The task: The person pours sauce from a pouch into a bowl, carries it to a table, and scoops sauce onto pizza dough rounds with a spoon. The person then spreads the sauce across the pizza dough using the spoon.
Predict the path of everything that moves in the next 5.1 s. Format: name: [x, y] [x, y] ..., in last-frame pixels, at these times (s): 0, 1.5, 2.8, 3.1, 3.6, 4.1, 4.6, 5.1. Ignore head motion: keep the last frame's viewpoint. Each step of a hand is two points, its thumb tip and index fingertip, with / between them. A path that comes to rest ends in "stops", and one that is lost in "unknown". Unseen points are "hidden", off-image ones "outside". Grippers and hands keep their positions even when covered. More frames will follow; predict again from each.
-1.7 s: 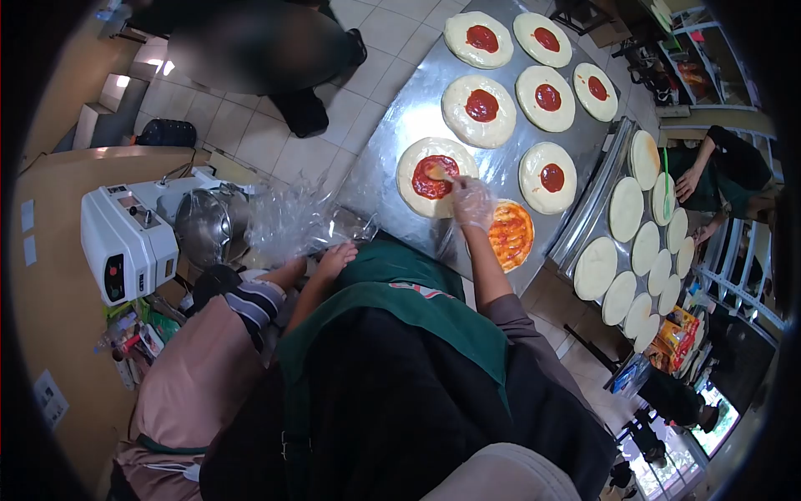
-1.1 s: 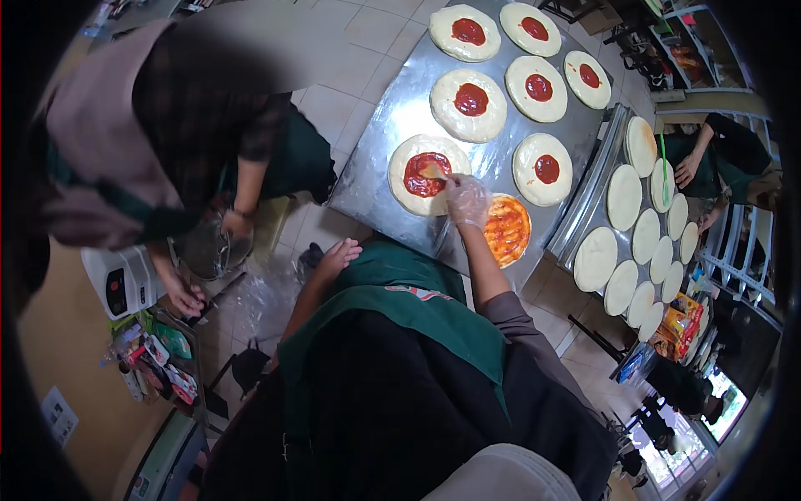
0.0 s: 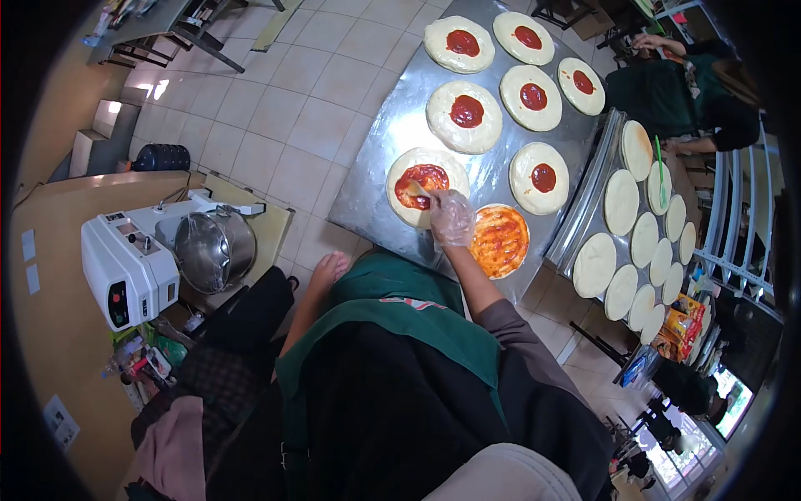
sauce spreading spoon: [422, 192] [419, 176] [429, 218] [454, 204] [462, 210] [454, 230] [463, 185] [475, 203]
left hand: [336, 251]/[343, 255] [319, 257]/[324, 258] [325, 252]/[330, 255] [324, 250]/[330, 254] [322, 254]/[326, 258] [335, 251]/[341, 253] [350, 243]/[356, 245] [345, 241]/[352, 244]
right hand: [436, 199]/[436, 196] [433, 180]/[434, 183] [448, 221]/[449, 221] [470, 209]/[469, 210] [473, 215]/[473, 217] [472, 236]/[471, 237] [477, 192]/[475, 192] [491, 213]/[489, 216]

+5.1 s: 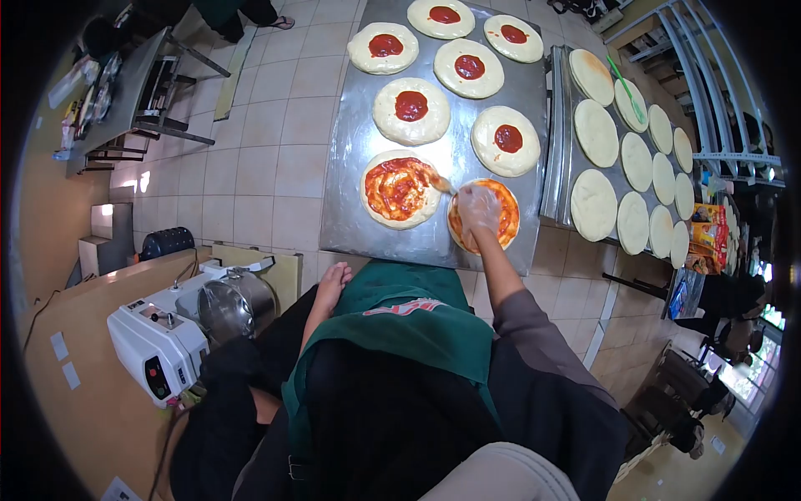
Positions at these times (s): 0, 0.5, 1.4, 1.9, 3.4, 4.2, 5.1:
sauce spreading spoon: [446, 187] [416, 166] [389, 165] [417, 202] [383, 181] [376, 189] [392, 207]
left hand: [339, 263]/[348, 264] [334, 269]/[342, 271] [330, 276]/[339, 278] [329, 259]/[335, 257] [312, 297]/[321, 297] [208, 252]/[280, 204] [297, 314]/[311, 309]
right hand: [463, 190]/[464, 194] [429, 169]/[430, 170] [399, 164]/[403, 165] [432, 202]/[435, 203] [394, 173]/[398, 175] [392, 183]/[396, 184] [404, 198]/[409, 201]

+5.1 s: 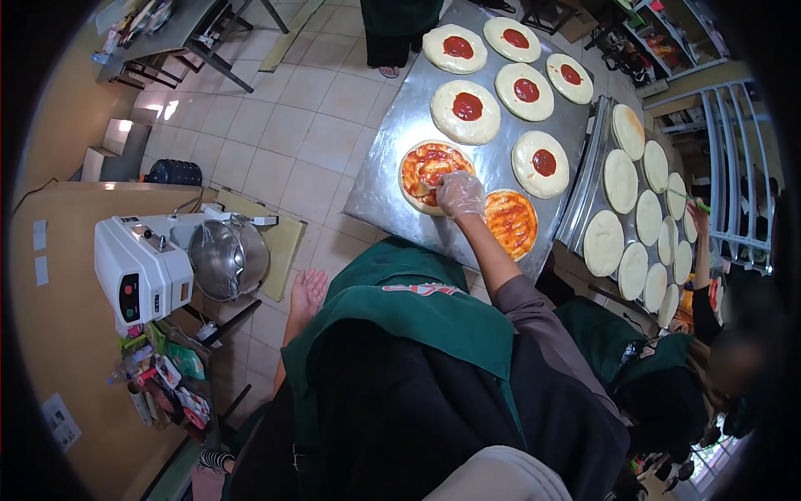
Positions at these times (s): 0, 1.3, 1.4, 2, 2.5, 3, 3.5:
sauce spreading spoon: [432, 188] [443, 189] [446, 192] [457, 202] [459, 195] [428, 188] [449, 205]
left hand: [301, 269]/[315, 269] [310, 247]/[320, 248] [313, 246]/[322, 247] [323, 239]/[330, 242] [324, 252]/[327, 252] stops
right hand: [446, 183]/[448, 188] [456, 191]/[456, 192] [461, 198]/[459, 200] [474, 208]/[474, 204] [469, 205]/[466, 205] [441, 193]/[444, 196] [463, 212]/[466, 217]

